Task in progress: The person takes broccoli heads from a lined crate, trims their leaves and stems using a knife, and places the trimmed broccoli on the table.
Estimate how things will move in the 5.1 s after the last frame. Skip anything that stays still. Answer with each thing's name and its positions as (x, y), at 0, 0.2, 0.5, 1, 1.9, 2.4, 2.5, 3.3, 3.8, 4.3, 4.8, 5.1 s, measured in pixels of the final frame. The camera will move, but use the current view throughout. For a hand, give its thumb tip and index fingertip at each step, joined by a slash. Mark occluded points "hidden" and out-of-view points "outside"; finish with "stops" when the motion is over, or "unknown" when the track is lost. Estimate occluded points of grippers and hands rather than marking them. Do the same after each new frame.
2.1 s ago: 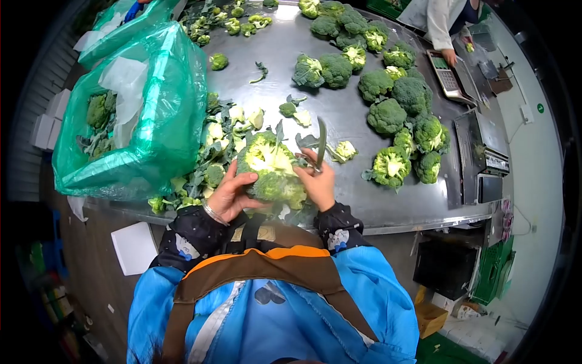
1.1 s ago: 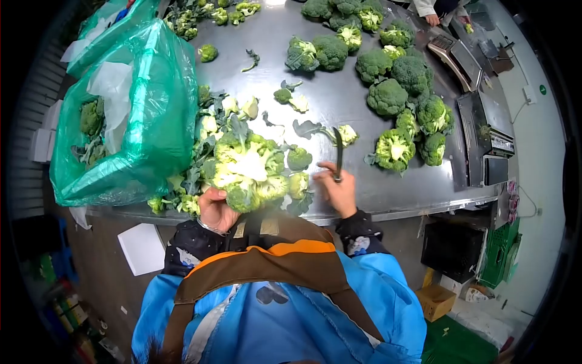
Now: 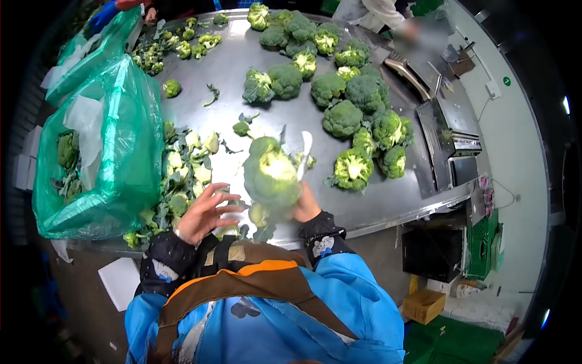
curved trimming knife: (303, 159) (342, 117) (367, 87) (311, 90) (93, 165) (199, 202) (198, 209) (267, 192) (300, 184) (280, 207) (290, 198) (295, 192)
large broccoli head: (271, 171) (303, 109) (336, 68) (352, 56) stops
leafy broccoli head: hidden hidden hidden hidden (45, 157) (66, 142) (64, 146) (70, 144) (230, 152) (257, 177) (268, 174) (258, 173)
left hand: (217, 194)/(228, 186) (204, 211)/(211, 205) (196, 215)/(202, 209) (206, 219)/(209, 214) (57, 163)/(55, 152) (73, 147)/(62, 137) (69, 150)/(59, 139) (41, 153)/(53, 143) (225, 153)/(212, 130) (261, 191)/(240, 162) (274, 185)/(258, 151) (261, 182)/(247, 146)
right hand: (289, 173)/(279, 168) (325, 120)/(320, 125) (348, 80)/(343, 82) (90, 248)/(78, 192) (91, 201)/(95, 189) (185, 211)/(188, 206) (184, 215)/(190, 208) (300, 160)/(306, 150) (285, 198)/(292, 191) (283, 218)/(286, 209) (289, 208)/(293, 204) (297, 203)/(300, 195)

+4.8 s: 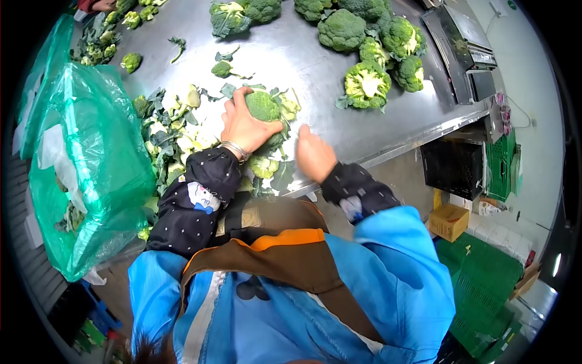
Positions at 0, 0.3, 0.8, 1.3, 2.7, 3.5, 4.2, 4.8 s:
curved trimming knife: (301, 133) (305, 125) (299, 165) (300, 145) hidden (297, 109) (289, 157) (307, 130)
leafy broccoli head: (266, 114) (255, 115) (243, 117) (243, 113) (245, 126) (262, 160) (241, 122) (250, 110)
branched broccoli stalk offcut: hidden (289, 85) (265, 31) stops
left hand: (277, 125)/(247, 90) (261, 125)/(233, 88) (235, 142)/(230, 95) (228, 130)/(237, 87) (248, 136)/(224, 109) (261, 180)/(259, 126) (233, 140)/(213, 110) (231, 115)/(224, 92)
right hand: (302, 146)/(306, 139) (310, 137)/(312, 127) (304, 172)/(302, 163) (303, 153)/(301, 147) (294, 151)/(295, 146) (283, 157)/(280, 125) (296, 169)/(294, 159) (318, 149)/(319, 143)

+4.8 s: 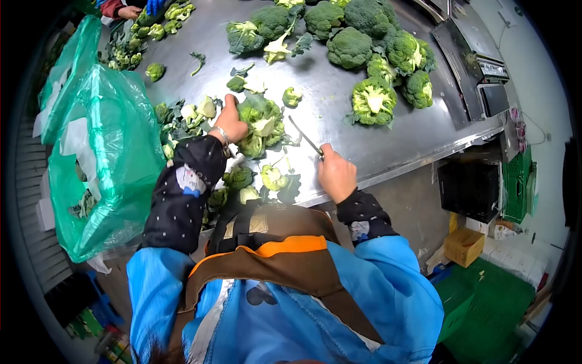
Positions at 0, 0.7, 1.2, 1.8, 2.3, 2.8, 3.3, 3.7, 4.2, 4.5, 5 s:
curved trimming knife: (311, 143) (278, 127) (291, 132) (307, 139) (312, 158) (298, 164) (296, 161) (295, 159) hidden hidden hidden
leafy broccoli head: (259, 123) (262, 123) (270, 127) (268, 150) (259, 133) (253, 129) (253, 133) (243, 130) (197, 164) (323, 125) (448, 87)
left hand: (242, 126)/(236, 105) (245, 116)/(239, 100) (244, 131)/(238, 113) (258, 178)/(235, 146) (256, 153)/(246, 118) (253, 148)/(247, 115) (255, 151)/(237, 123) (243, 145)/(225, 122) (187, 166)/(199, 147) (290, 155)/(287, 117) (251, 167)/(253, 156)
right hand: (321, 162)/(322, 156) (306, 131)/(306, 126) (304, 148)/(304, 142) (286, 156)/(289, 148) (312, 164)/(312, 155) (303, 172)/(304, 168) (298, 163)/(300, 153) (298, 168)/(300, 154) (279, 170)/(287, 131) (361, 141)/(335, 132) (456, 104)/(451, 100)

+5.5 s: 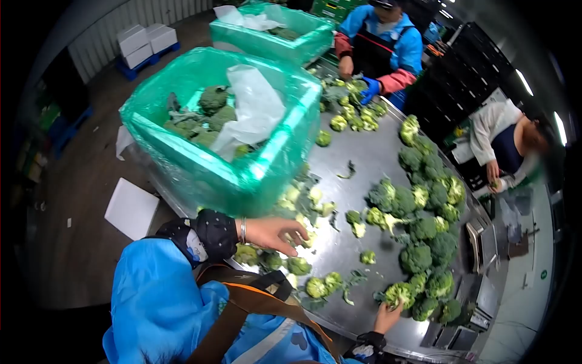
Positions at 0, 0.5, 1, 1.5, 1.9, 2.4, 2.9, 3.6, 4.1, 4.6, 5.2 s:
curved trimming knife: hidden (345, 289) (316, 299) (326, 270) (330, 282) (336, 296) (339, 286) (341, 293) (337, 279) (333, 260) (312, 285)
small leafy broccoli head: (214, 99) (211, 92) (214, 85) (225, 65) (331, 217) (346, 264) (352, 267) (350, 273) (335, 282) (296, 251) (293, 228)
left hand: (292, 253)/(305, 239) (210, 105)/(214, 90) (218, 99)/(212, 78) (201, 58)/(220, 61) (326, 220)/(328, 182) (329, 268)/(349, 236) (331, 272)/(351, 245) (340, 282)/(353, 252) (328, 277)/(348, 250) (304, 253)/(315, 231) (279, 224)/(300, 209)
right hand: (387, 304)/(399, 299) (335, 297)/(340, 295) (315, 296)/(313, 302) (312, 284)/(317, 285) (345, 278)/(348, 282) (328, 303)/(335, 301) (335, 295)/(339, 295) (334, 304)/(336, 302) (349, 291)/(339, 285) (316, 271)/(316, 274) (311, 294)/(317, 286)

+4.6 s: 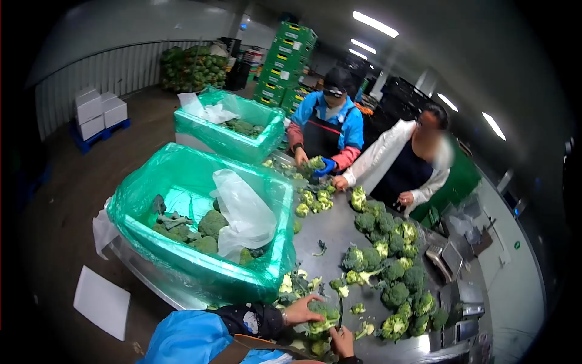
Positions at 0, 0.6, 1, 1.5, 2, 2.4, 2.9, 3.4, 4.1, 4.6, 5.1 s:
curved trimming knife: (340, 317) (336, 338) (331, 332) (319, 345) (340, 324) (416, 329) hidden hidden (361, 342) (356, 352) (357, 356)
small leafy broccoli head: (321, 318) (297, 306) (294, 307) (294, 304) (305, 324) (399, 321) (440, 300) (439, 316) stops
thick-stemmed leafy broccoli head: hidden hidden hidden hidden hidden hidden hidden hidden hidden (167, 239) (173, 209)
round broccoli head: (213, 224) (213, 224) (213, 224) (213, 224) hidden hidden hidden hidden (213, 222) (202, 201) (202, 201)
left hand: (324, 318)/(322, 301) (303, 304)/(309, 289) (308, 309)/(309, 290) (306, 301)/(305, 288) (319, 303)/(322, 308) (321, 319)/(321, 318) (300, 321)/(299, 319) (301, 321)/(302, 310) (210, 224)/(211, 199) (176, 223)/(176, 202) (175, 232)/(181, 201)
right hand: (331, 329)/(330, 332) (337, 344)/(340, 337) (338, 343)/(339, 338) (324, 351)/(318, 348) (338, 332)/(331, 325) (411, 327)/(404, 324) (451, 303)/(448, 305) (422, 305)/(422, 304) (348, 355)/(350, 353) (342, 360)/(342, 360) (343, 362)/(343, 362)

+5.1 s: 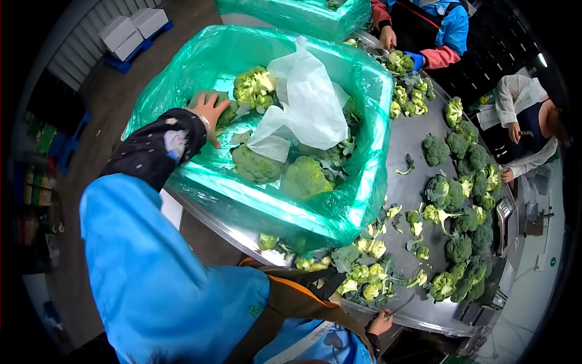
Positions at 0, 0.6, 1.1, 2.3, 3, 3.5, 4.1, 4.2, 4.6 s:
curved trimming knife: (398, 308) (408, 306) hidden (419, 301) (421, 294) (435, 291) (436, 281) (435, 291) (423, 305)
thick-stemmed leafy broccoli head: (216, 109) (198, 87) (388, 165) (429, 280) (435, 285) (427, 273) (428, 275) (422, 278) (428, 280)
thick broccoli stem offcut: hidden hidden hidden hidden hidden (432, 286) (426, 286) (426, 300) (424, 306)
left hand: (218, 143)/(225, 99) (191, 72)/(183, 62) (366, 153)/(368, 143) (420, 292)/(431, 264) (422, 296)/(441, 273) (417, 288)/(428, 253) (419, 279)/(436, 257) (416, 276)/(433, 256) (424, 280)/(441, 259)
right hand: (384, 311)/(384, 310) (396, 307)/(398, 305) (401, 260)/(405, 253) (414, 311)/(418, 307) (417, 304)/(415, 307) (426, 300)/(434, 295) (425, 291)/(428, 287) (433, 296)/(429, 295) (419, 315)/(425, 310)

